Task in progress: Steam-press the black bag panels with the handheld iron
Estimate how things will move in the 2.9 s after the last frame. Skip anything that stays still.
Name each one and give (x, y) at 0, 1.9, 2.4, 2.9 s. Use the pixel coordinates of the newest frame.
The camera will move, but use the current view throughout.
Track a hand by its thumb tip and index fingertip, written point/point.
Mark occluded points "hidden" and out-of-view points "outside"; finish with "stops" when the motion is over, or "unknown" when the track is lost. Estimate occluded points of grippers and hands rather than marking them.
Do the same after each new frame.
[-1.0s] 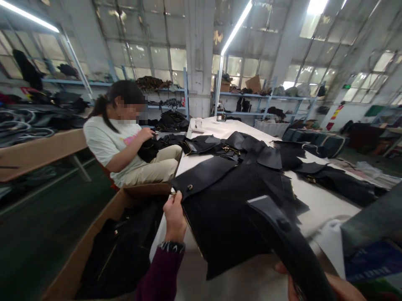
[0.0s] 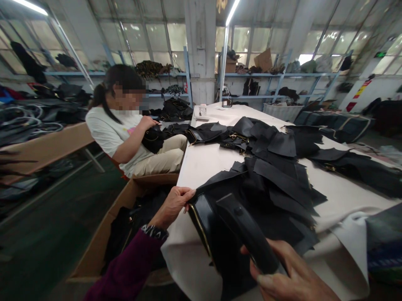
black bag panel with gold zipper: (227, 232) (239, 234) (232, 227) (235, 229)
left hand: (197, 189)/(192, 204) (231, 191)/(235, 191) (226, 191)/(227, 182) (231, 196)/(233, 187)

